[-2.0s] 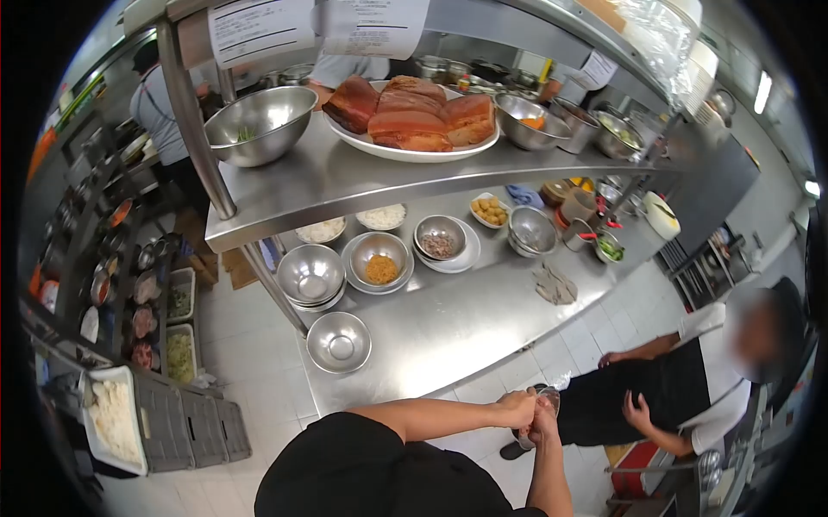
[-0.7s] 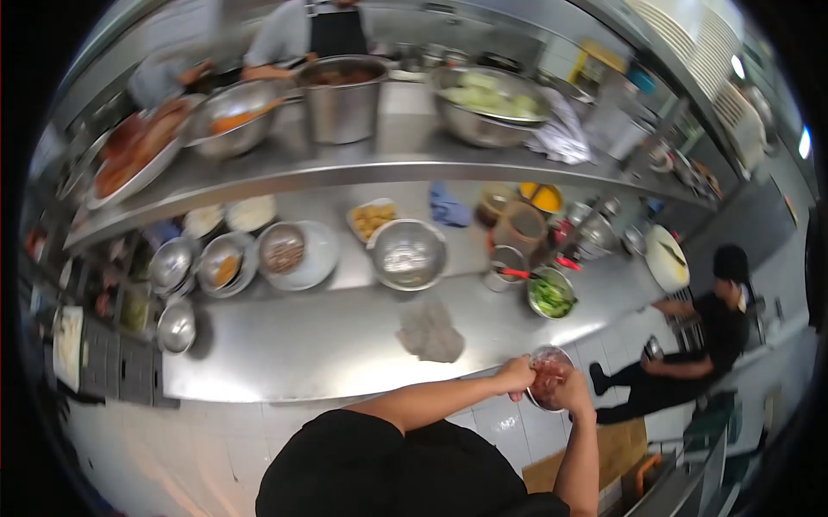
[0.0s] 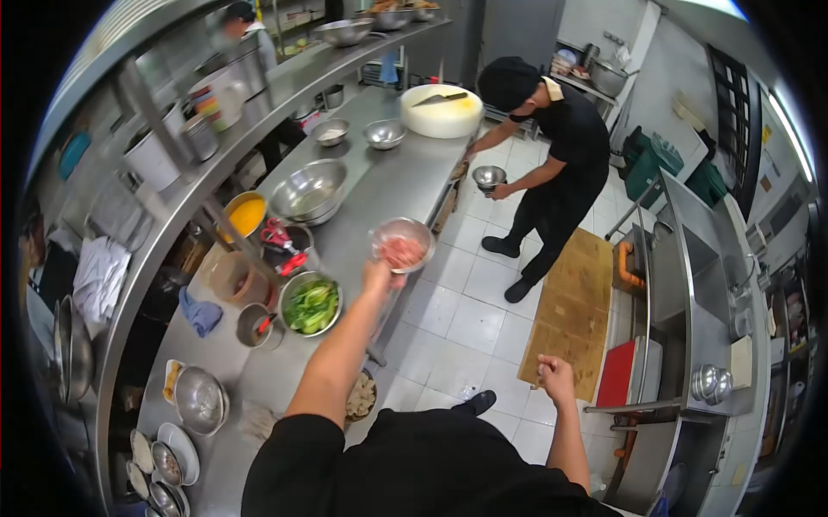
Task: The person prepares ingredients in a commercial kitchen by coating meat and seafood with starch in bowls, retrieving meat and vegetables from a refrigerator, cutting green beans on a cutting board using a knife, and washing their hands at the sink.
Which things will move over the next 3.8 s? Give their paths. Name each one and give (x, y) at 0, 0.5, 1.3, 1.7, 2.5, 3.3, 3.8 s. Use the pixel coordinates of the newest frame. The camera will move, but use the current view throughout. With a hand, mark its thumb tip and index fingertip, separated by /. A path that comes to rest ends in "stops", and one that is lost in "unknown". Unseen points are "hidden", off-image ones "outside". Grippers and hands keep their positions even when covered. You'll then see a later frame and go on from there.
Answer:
small steel bowl with raw meat: (401, 246) (403, 163) hidden hidden hidden hidden hidden
left hand: (387, 261)/(394, 260) (488, 252)/(476, 250) (616, 248)/(614, 249) (662, 251)/(658, 250) (733, 260)/(728, 264) (734, 263)/(736, 269) (733, 294)/(739, 288)
right hand: (544, 366)/(540, 360) (640, 371)/(638, 369) (731, 299)/(730, 297) (728, 281)/(731, 286) (726, 270)/(722, 273) (735, 263)/(733, 266) (703, 290)/(708, 297)

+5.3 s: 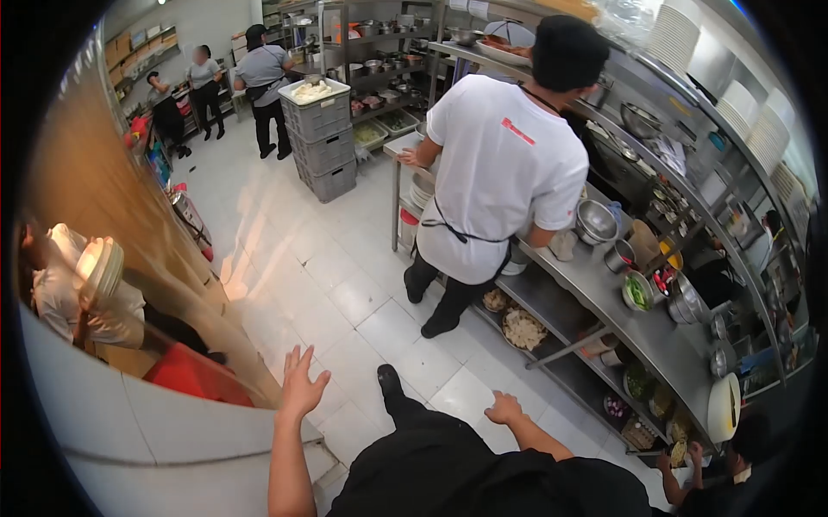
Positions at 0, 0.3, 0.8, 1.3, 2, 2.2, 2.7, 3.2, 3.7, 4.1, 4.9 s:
small steel mixing bowl: hidden hidden (454, 109) (454, 109) (454, 109) (455, 108) (456, 116) (434, 114) (357, 199) (435, 245) (619, 364)
left hand: (326, 378)/(309, 351) (302, 391)/(296, 385) (303, 311)/(301, 317) (308, 211)/(308, 216) (434, 101)/(438, 97) (443, 109)/(448, 104) (447, 107)/(448, 109) (425, 94)/(425, 96) (367, 195)/(366, 191) (398, 253)/(395, 251) (640, 363)/(634, 359)
right hand: (487, 409)/(493, 391) (402, 266)/(401, 252) (420, 30)/(427, 32) (475, 6)/(493, 16) (478, 3)/(483, 8) (478, 2)/(482, 8) (460, 26)/(472, 33) (390, 122)/(391, 129) (478, 290)/(476, 298) (544, 370)/(534, 374) (585, 490)/(581, 491)

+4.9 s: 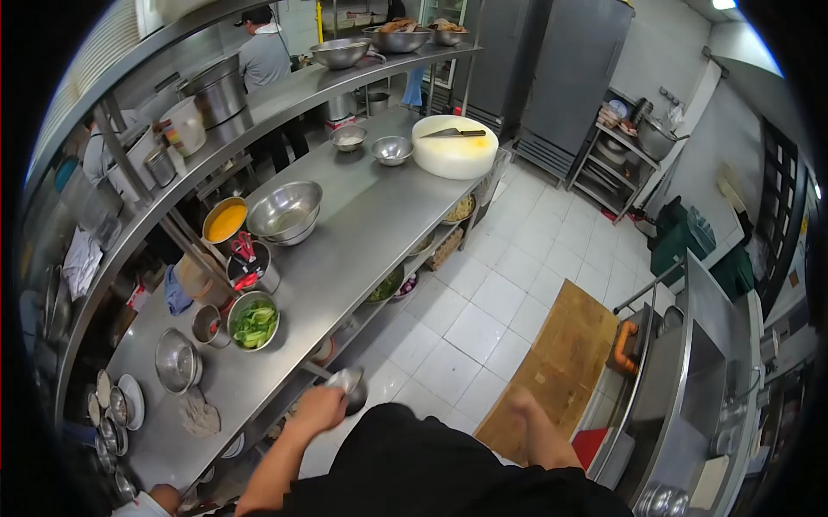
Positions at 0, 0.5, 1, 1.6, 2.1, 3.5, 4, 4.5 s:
small steel mixing bowl: (345, 390) (404, 199) (408, 176) stops
glass refrigerator door: hidden hidden (449, 52) (449, 52) (449, 52) (449, 17) (445, 15) (394, 15)
left hand: (345, 403)/(338, 404) (425, 211)/(422, 204) (484, 95)/(477, 85) (470, 60)/(465, 61) (461, 61)/(462, 63) (399, 92)/(400, 94) (413, 54)/(411, 54) (413, 35)/(404, 33)
right hand: (504, 397)/(503, 401) (566, 290)/(565, 295) (574, 300)/(572, 304) (590, 151)/(589, 154) (558, 148)/(559, 150) (465, 17)/(466, 21) (457, 17)/(456, 20) (449, 4)/(451, 3)

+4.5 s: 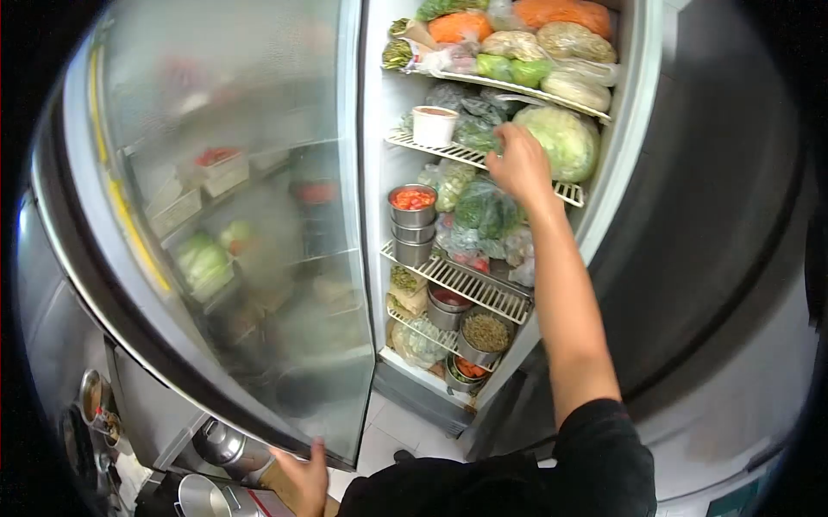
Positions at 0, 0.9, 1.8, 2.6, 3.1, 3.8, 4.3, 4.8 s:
glass refrigerator door: (233, 233) (257, 261) hidden hidden hidden hidden hidden hidden
clear plastic bag of green beans: (481, 127) (488, 192) hidden hidden hidden hidden hidden hidden
left hand: (320, 445)/(273, 432) (302, 461)/(251, 455) unknown
right hand: (497, 154)/(502, 142) (528, 174)/(526, 154) unknown

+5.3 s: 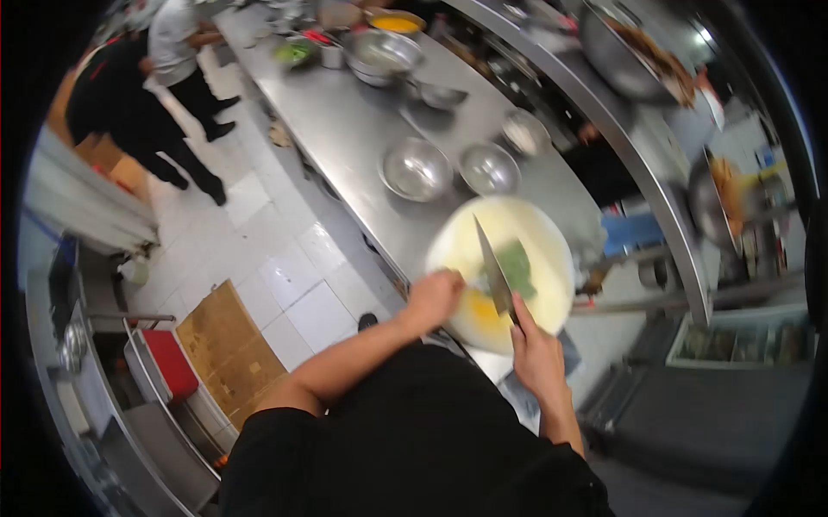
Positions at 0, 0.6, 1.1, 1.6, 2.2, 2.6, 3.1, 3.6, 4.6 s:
small steel mixing bowl: (417, 169) (417, 169) (417, 169) (417, 169) (417, 169) (407, 163) (403, 166) (424, 111) (451, 81)
clear plastic bag of green beans: (510, 269) (509, 273) (509, 273) (526, 278) (454, 150) (400, 148) (423, 123) hidden hidden
kitchen knife with dark handle: (495, 271) (482, 302) (567, 264) (553, 280) stops
left hand: (462, 288)/(458, 286) (449, 273)/(444, 274) (484, 279)/(481, 277) (511, 289)/(545, 249) (441, 184)/(449, 132) (385, 170)/(389, 167) (385, 178)/(393, 177) (399, 122)/(409, 124) (320, 157)/(326, 152)
right hand: (516, 332)/(519, 297) (509, 350)/(509, 317) (568, 316)/(574, 294) (589, 335)/(601, 328) (470, 150)/(474, 145) (424, 151)/(426, 152) (455, 113)/(457, 114) (593, 374)/(593, 373) (376, 247)/(376, 254)

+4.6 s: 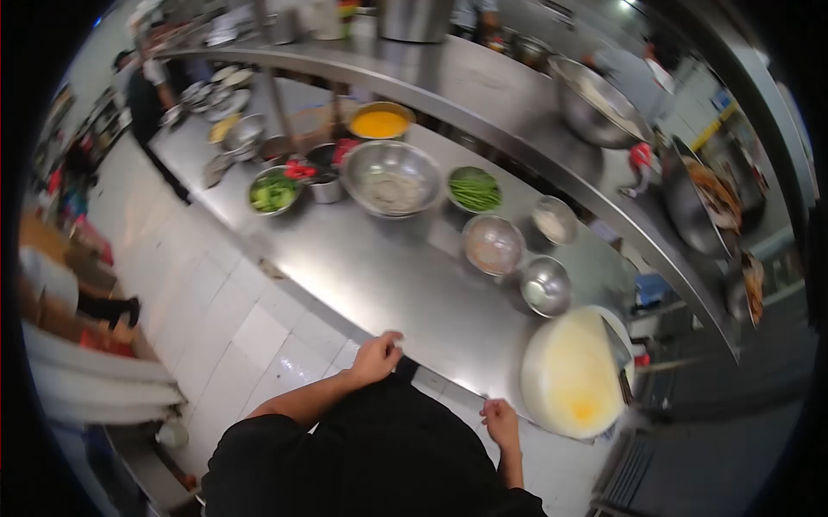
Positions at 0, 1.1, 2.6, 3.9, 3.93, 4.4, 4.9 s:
left hand: (397, 347)/(396, 335) (189, 348)/(191, 347) (156, 212)/(159, 215) (136, 201)/(137, 204) (136, 200)/(137, 203) (146, 160)/(147, 163) (152, 105)/(154, 107)
right hand: (487, 407)/(486, 409) (256, 328)/(264, 323) (176, 165)/(181, 156) (174, 110)/(177, 113) (176, 111)/(179, 115) (169, 143)/(171, 147) (157, 235)/(159, 241)

